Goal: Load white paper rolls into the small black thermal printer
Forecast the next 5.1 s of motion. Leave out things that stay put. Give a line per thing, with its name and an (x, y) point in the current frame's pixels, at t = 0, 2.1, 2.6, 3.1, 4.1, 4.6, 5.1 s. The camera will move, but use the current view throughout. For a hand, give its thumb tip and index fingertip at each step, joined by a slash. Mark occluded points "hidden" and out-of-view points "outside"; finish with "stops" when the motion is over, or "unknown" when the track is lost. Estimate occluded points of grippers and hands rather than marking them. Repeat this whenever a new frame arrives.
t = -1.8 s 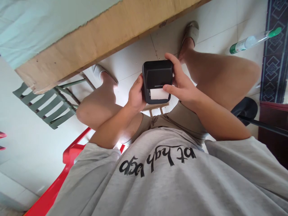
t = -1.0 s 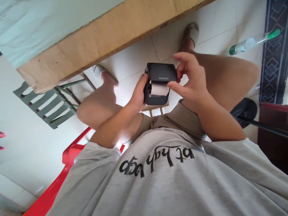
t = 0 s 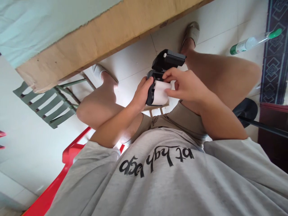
white paper roll with wide black core: hidden hidden (174, 75) (164, 80) (160, 81) (163, 88) (163, 97)
left hand: (150, 70)/(152, 82) (152, 68)/(154, 81) (151, 69)/(154, 81) (153, 73)/(152, 84) (154, 70)/(155, 78) (165, 91)/(157, 79) (167, 87)/(157, 77)

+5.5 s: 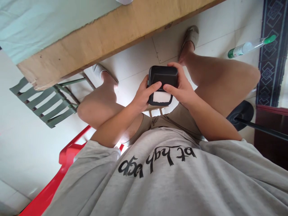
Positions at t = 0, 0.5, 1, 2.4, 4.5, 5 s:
white paper roll with narrow core: (125, 2) (125, 2) (125, 2) (125, 2) (191, 28) (165, 77)
left hand: (162, 78)/(158, 77) (149, 70)/(156, 78) (150, 74)/(155, 77) (157, 79)/(155, 86) (151, 73)/(152, 83) (153, 73)/(153, 82)
right hand: (163, 90)/(165, 66) (164, 87)/(165, 66) (160, 96)/(164, 66) (163, 91)/(161, 85) (153, 47)/(161, 2) (167, 83)/(161, 69)

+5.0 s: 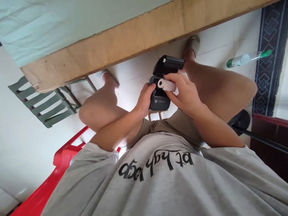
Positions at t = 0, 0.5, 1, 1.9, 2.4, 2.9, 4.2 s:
small black thermal printer: (161, 88) (163, 85) (168, 89) (164, 92) (164, 90) (163, 92) (163, 89)
white paper roll with narrow core: (167, 85) (163, 90) (167, 97) (165, 102) (164, 100) (162, 102) (192, 83)
left hand: (156, 81)/(155, 88) (160, 82)/(157, 85) (172, 101)/(161, 88) (155, 76)/(160, 84) (153, 76)/(157, 84) (152, 74)/(162, 83) (157, 80)/(156, 88)
right hand: (169, 91)/(163, 78) (164, 93)/(164, 95) (191, 76)/(191, 61) (166, 91)/(167, 74) (165, 95)/(169, 72) (164, 100)/(166, 74) (186, 87)/(182, 74)

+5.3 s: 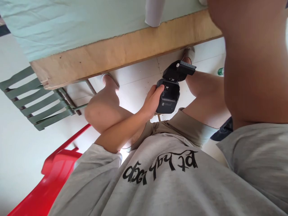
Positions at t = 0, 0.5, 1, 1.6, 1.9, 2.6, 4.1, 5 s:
white paper roll with wide black core: hidden hidden (212, 74) (189, 83) (197, 82) (180, 91) (165, 89) (172, 96)

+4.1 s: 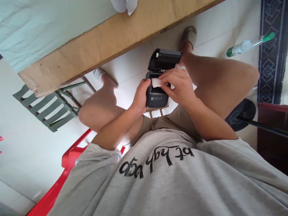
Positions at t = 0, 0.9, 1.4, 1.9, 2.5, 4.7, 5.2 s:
white paper roll with narrow core: (121, 5) (121, 5) (121, 5) (121, 5) (121, 5) (121, 5) (133, 4)
white paper roll with wide black core: (157, 82) (164, 89) (161, 98) (161, 97) (160, 96) hidden hidden
left hand: (150, 72)/(151, 84) (169, 92)/(157, 81) (165, 85)/(154, 79) (150, 72)/(155, 79) (145, 73)/(153, 78) (147, 75)/(150, 84) (146, 75)/(149, 84)
right hand: (161, 84)/(161, 85) (185, 72)/(187, 55) (162, 89)/(162, 67) (161, 87)/(162, 67) (160, 94)/(162, 62) unknown

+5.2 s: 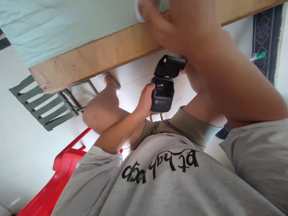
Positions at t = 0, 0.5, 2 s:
small black thermal printer: (163, 89) (163, 89) (171, 88)
white paper roll with narrow core: (160, 15) (177, 18) (172, 93)
left hand: (155, 80)/(157, 88) (155, 80)/(156, 88) (176, 99)/(164, 82)

